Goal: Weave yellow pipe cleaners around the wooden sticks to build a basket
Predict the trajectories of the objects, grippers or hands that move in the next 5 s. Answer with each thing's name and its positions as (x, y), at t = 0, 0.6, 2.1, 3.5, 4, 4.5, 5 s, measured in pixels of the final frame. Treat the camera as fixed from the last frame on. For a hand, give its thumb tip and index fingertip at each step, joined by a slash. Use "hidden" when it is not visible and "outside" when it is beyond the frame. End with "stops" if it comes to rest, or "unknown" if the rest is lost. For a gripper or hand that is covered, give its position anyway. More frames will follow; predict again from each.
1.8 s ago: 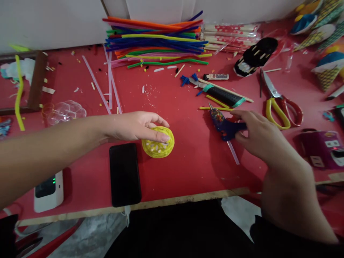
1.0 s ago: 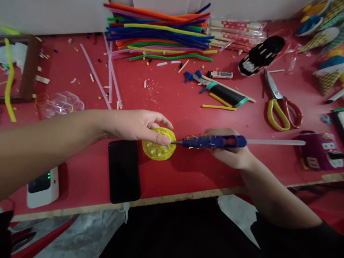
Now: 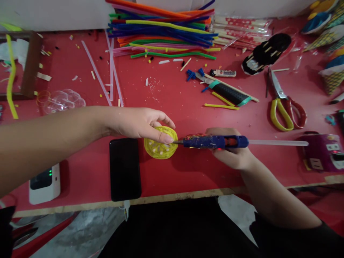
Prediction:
yellow pipe cleaner and stick basket: (161, 143) (161, 137) (164, 129) (172, 140) (171, 145) (171, 154) (171, 154)
blue hot glue gun: (212, 142) (226, 126) (234, 125) stops
left hand: (173, 144)/(178, 134) (170, 137)/(173, 124) (171, 149)/(158, 125) (177, 158)/(169, 133) (176, 155)/(172, 134) (180, 168)/(178, 145) (181, 168)/(178, 144)
right hand: (210, 150)/(214, 151) (241, 131)/(226, 122) (181, 141)/(179, 137) (180, 151)/(187, 149) (184, 154)/(181, 151) (187, 160)/(184, 164) (184, 158)/(180, 162)

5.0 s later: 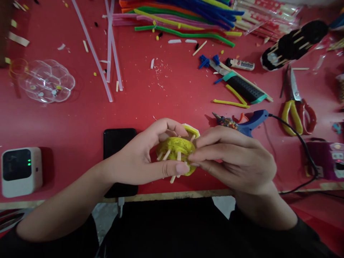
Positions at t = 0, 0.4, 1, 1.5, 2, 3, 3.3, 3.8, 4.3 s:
yellow pipe cleaner and stick basket: (177, 152) (176, 151) (177, 150) (173, 152) (173, 157) (171, 133) (171, 133) (170, 134) (172, 136)
left hand: (189, 169)/(188, 141) (189, 169)/(188, 141) (193, 170)/(191, 142) (195, 159)/(189, 139) (194, 156)/(187, 141) (185, 108)/(175, 125) (177, 106)/(168, 117) (185, 140)/(181, 118) (188, 158)/(187, 126)
right hand: (193, 158)/(188, 162) (192, 159)/(188, 165) (194, 163)/(188, 169) (192, 156)/(185, 157) (188, 162)/(184, 159) (202, 127)/(200, 133) (191, 131)/(187, 131) (187, 138)/(182, 137) (189, 151)/(186, 149)

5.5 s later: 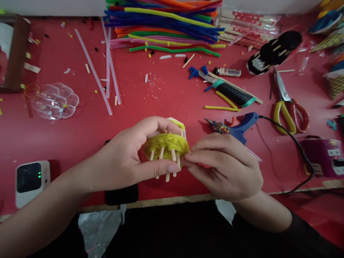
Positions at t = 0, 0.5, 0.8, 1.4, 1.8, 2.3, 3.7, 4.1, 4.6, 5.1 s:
yellow pipe cleaner and stick basket: (167, 147) (170, 142) (170, 144) (165, 151) (164, 169) (165, 165) (170, 136) stops
left hand: (177, 168)/(181, 135) (183, 169)/(180, 134) (184, 171)/(180, 133) (182, 163)/(180, 138) (183, 170)/(183, 155) (186, 167)/(182, 155) (147, 117)/(153, 116) (145, 117)/(150, 115) (146, 117)/(149, 114) (149, 117)/(152, 115)
right hand: (184, 160)/(184, 161) (186, 158)/(183, 156) (191, 160)/(184, 158) (185, 155)/(178, 159) (179, 172)/(179, 169) (182, 158)/(179, 162) (183, 81)/(183, 88) (156, 74)/(159, 82) (157, 91)/(162, 87) (153, 77)/(164, 91)

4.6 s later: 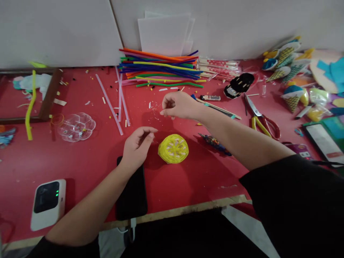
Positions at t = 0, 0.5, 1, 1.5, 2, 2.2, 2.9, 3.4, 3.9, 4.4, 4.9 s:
yellow pipe cleaner and stick basket: (174, 149) (174, 149) (175, 150) (174, 153) (174, 156) (174, 157) (172, 152) (171, 153) (171, 153) (170, 152) (154, 139)
left hand: (154, 134)/(155, 132) (156, 135)/(158, 133) (178, 142)/(168, 136) (172, 144)/(168, 137) (168, 142)/(167, 138) (168, 143)/(168, 138) (171, 143)/(164, 138) (143, 134)/(141, 132) (143, 137)/(149, 134) (176, 174)/(167, 133) (165, 151)/(146, 126)
right hand: (160, 114)/(164, 112) (158, 105)/(166, 114) (176, 141)/(174, 139) (174, 143)/(173, 142) (172, 140)/(173, 142) (172, 140)/(175, 144) (185, 126)/(183, 124) (205, 156)/(210, 160) (195, 157)/(195, 147) (195, 161)/(198, 166) (195, 162)/(193, 158)

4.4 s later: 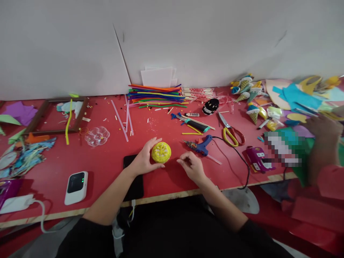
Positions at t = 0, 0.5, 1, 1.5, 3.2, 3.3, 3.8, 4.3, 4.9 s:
yellow pipe cleaner and stick basket: (161, 153) (150, 145) (151, 145) (156, 134) stops
red and yellow scissors: (229, 130) (229, 130) (229, 130) (237, 130) (205, 170) (201, 172) (200, 165) (196, 168) (198, 165)
short yellow pipe cleaner: (191, 133) (191, 133) (191, 133) (191, 133) (174, 147) (172, 148) stops
left hand: (166, 168)/(160, 140) (158, 152)/(146, 135) (159, 153)/(144, 146) (155, 150)/(146, 142) (168, 156)/(171, 155) (167, 157)/(169, 157) (166, 158)/(169, 155) (166, 159)/(170, 153) (168, 158)/(170, 157)
right hand: (178, 158)/(182, 163) (180, 160)/(179, 158) (228, 129)/(231, 127) (229, 133)/(236, 132) (199, 169)/(206, 181) (193, 175)/(203, 185) (194, 168)/(206, 176) (189, 169)/(203, 177) (189, 167)/(203, 176)

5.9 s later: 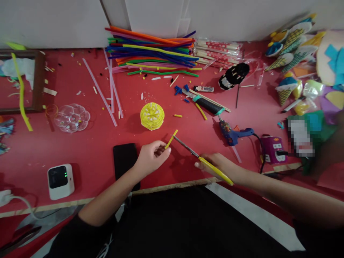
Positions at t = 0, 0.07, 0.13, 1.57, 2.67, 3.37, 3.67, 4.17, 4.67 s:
red and yellow scissors: (202, 160) (202, 159) (202, 160) (201, 160) (195, 163) (191, 161) (188, 164) (192, 167) (192, 166)
short yellow pipe cleaner: (171, 140) (171, 139) (171, 139) (171, 139) (157, 136) (155, 130) (163, 138) (162, 137) (165, 140)
left hand: (170, 150)/(167, 151) (168, 149)/(166, 152) (168, 148)/(166, 152) (166, 148)/(166, 152) (157, 140)/(156, 146) (156, 139)/(156, 143) (160, 145)/(160, 150) (159, 144)/(161, 148) (161, 146)/(163, 151)
right hand: (193, 164)/(205, 170) (193, 163)/(205, 170) (193, 163)/(205, 170) (190, 163)/(205, 170) (187, 166)/(194, 172) (184, 169)/(196, 170) (180, 172)/(190, 172) (182, 174)/(193, 175) (182, 171)/(194, 174)

